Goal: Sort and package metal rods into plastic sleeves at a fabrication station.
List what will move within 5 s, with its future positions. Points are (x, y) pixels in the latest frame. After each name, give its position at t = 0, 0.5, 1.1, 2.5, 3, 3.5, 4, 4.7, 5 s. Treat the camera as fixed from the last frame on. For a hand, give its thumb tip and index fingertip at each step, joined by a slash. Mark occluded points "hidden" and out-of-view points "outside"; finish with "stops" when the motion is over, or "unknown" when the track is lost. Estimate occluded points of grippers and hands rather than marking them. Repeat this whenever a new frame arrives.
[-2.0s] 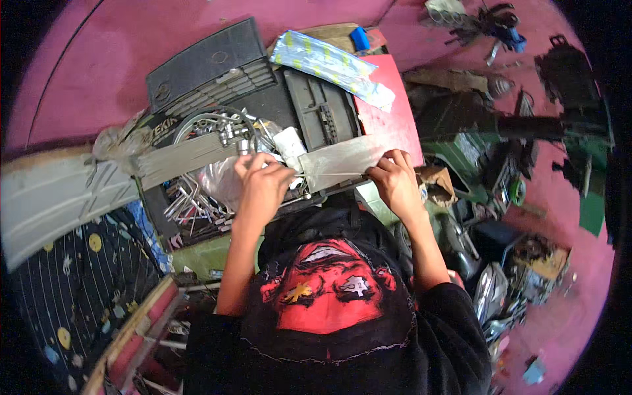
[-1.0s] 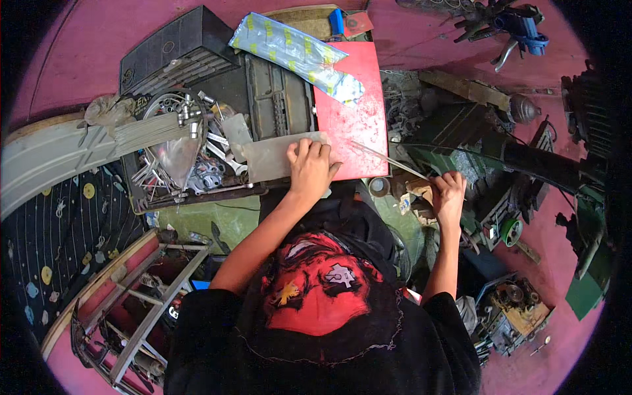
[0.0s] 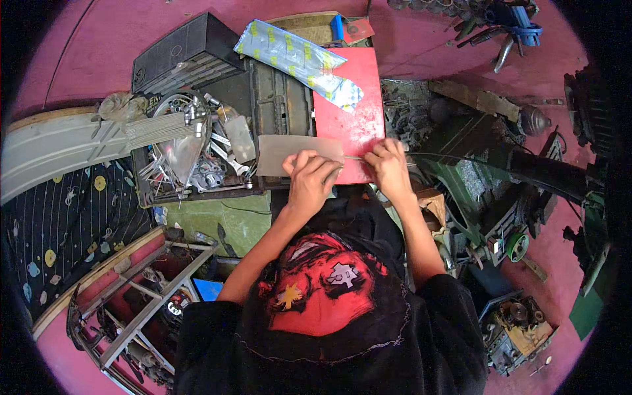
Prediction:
translucent plastic sleeve: (299, 155) (307, 162) stops
small bunch of thin metal rods: (365, 158) (334, 157) (318, 160) (286, 166) stops
left hand: (338, 174)/(336, 166) (315, 165)/(318, 153) (321, 164)/(323, 155) (244, 179)/(236, 172) (176, 166)/(169, 159) (161, 147)/(159, 136) stops
right hand: (372, 165)/(368, 157) (356, 163)/(353, 158) (373, 160)/(369, 156) (367, 132)/(366, 118) (237, 144)/(233, 134) (200, 141)/(195, 130) (202, 134)/(198, 127) stops

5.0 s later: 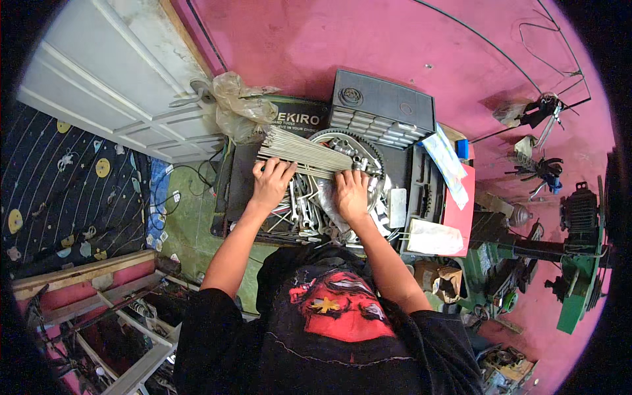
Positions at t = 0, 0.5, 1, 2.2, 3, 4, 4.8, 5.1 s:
small bunch of thin metal rods: (310, 171) (309, 173) (294, 174) (342, 203) (401, 224) (476, 250) (468, 251) (466, 252)
left hand: (287, 175)/(293, 166) (284, 175)/(291, 166) (260, 177)/(267, 166) (314, 197)/(326, 188) (371, 216)/(380, 209) (443, 246)/(448, 238) stops
right hand: (340, 186)/(339, 176) (341, 186)/(340, 177) (329, 184)/(328, 174) (378, 225)/(377, 209) (421, 233)/(421, 231) (488, 258)/(486, 255) (480, 262)/(480, 257) (477, 262)/(477, 257)

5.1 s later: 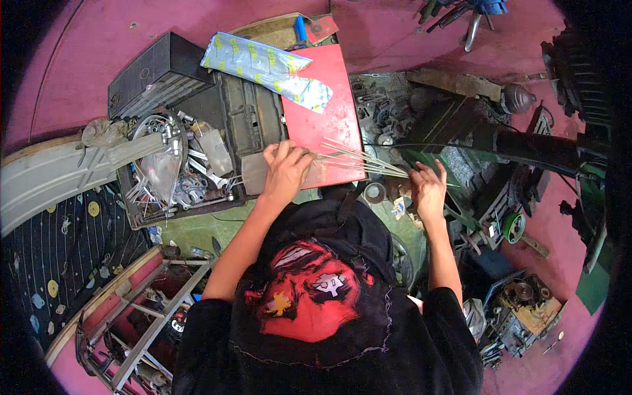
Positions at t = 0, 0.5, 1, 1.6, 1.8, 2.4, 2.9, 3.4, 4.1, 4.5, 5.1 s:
small bunch of thin metal rods: (387, 168) (376, 181) (376, 184) (379, 164) (378, 163) (382, 165) (380, 164) (351, 170) (312, 166) (303, 166) (296, 168)
left hand: (310, 166)/(314, 158) (305, 161)/(308, 150) (305, 160)/(311, 148) (316, 185)/(324, 173) (314, 188)/(321, 178) (315, 190)/(317, 181) (318, 191)/(322, 183) (322, 193)/(331, 186) (310, 187)/(308, 167) (301, 186)/(298, 163) (288, 198)/(277, 169)
right hand: (413, 180)/(411, 172) (404, 197)/(401, 186) (404, 195)/(401, 185) (409, 167)/(405, 162) (409, 165)/(405, 161) (411, 168)/(407, 162) (406, 168)/(402, 164) (375, 173)/(369, 167) (325, 171)/(322, 162) (323, 172)/(318, 160) (346, 170)/(346, 152)

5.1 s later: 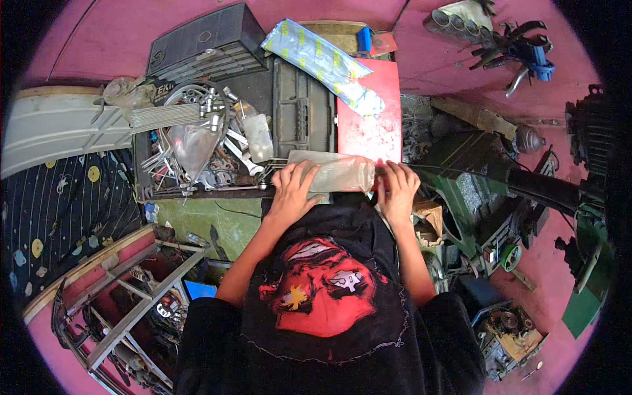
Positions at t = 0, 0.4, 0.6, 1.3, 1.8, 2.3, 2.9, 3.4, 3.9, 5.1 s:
small bunch of thin metal rods: (334, 169) (317, 167) stops
small bunch of thin metal rods: hidden hidden hidden hidden (166, 138) (160, 159) (158, 161) (152, 154) (160, 160) (149, 156)
left hand: (320, 197)/(316, 166) (252, 183)/(243, 168) (201, 169)/(193, 159) (165, 132)/(165, 124) (156, 148)/(154, 139) (153, 169)/(153, 161) (145, 174)/(144, 167) (144, 164)/(143, 154) (152, 162)/(152, 154) (138, 170)/(137, 161)
right hand: (381, 180)/(386, 163) (352, 157)/(352, 141) (284, 148)/(279, 134) (206, 125)/(203, 116) (193, 135)/(193, 129) (179, 153)/(172, 146) (204, 120)/(204, 114) (188, 134)/(186, 123) (175, 153)/(169, 143) (207, 120)/(208, 114)

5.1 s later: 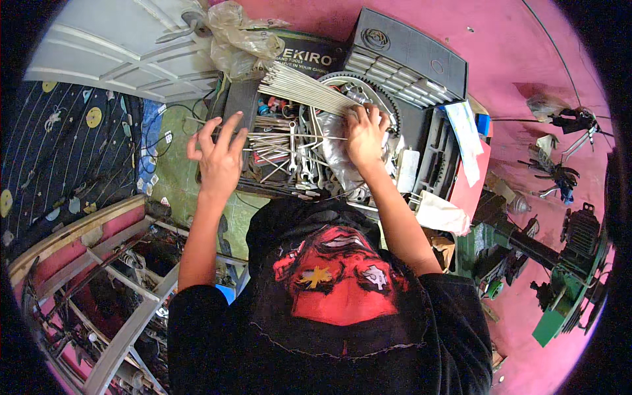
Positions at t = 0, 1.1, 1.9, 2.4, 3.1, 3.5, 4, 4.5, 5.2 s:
small bunch of thin metal rods: (267, 133) (262, 130) (303, 139) (303, 141) (282, 152) (279, 152) (290, 146) (299, 144) (304, 147)
left hand: (236, 145)/(242, 132) (243, 142)/(250, 130) (294, 146)/(299, 137) (291, 146)/(297, 136) (270, 158)/(273, 149) (266, 158)/(269, 150) (276, 152)/(280, 143) (293, 150)/(297, 139) (293, 151)/(296, 140)
right hand: (349, 124)/(348, 116) (374, 111)/(376, 101) (334, 148)/(333, 137) (330, 150)/(328, 141) (350, 120)/(347, 110) (348, 116)/(349, 110) (367, 106)/(367, 98) (335, 143)/(333, 136) (329, 153)/(327, 144)

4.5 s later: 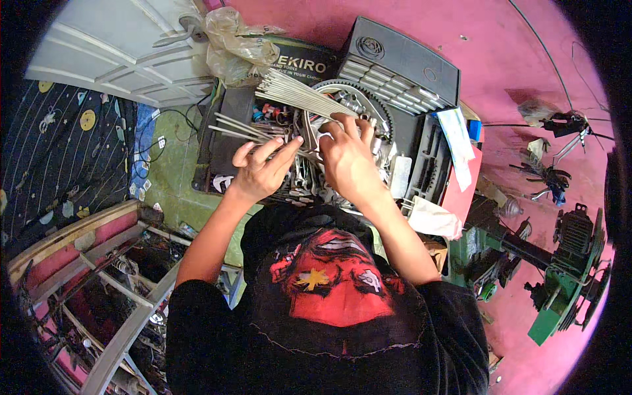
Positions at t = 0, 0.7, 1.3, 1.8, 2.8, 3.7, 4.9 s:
small bunch of thin metal rods: (294, 151) (299, 154) (286, 159) (279, 165) (292, 150) (295, 153) (301, 156)
left hand: (289, 157)/(292, 146) (289, 158)/(291, 147) (280, 163)/(281, 154) (274, 169)/(275, 161) (282, 155)/(284, 147) (283, 159)/(287, 147) (290, 158)/(294, 145)
right hand: (330, 151)/(328, 144) (324, 160)/(322, 152) (338, 125)/(338, 118) (337, 119)/(337, 112) (324, 147)/(323, 137) (317, 159)/(314, 151) (316, 163)/(311, 155)

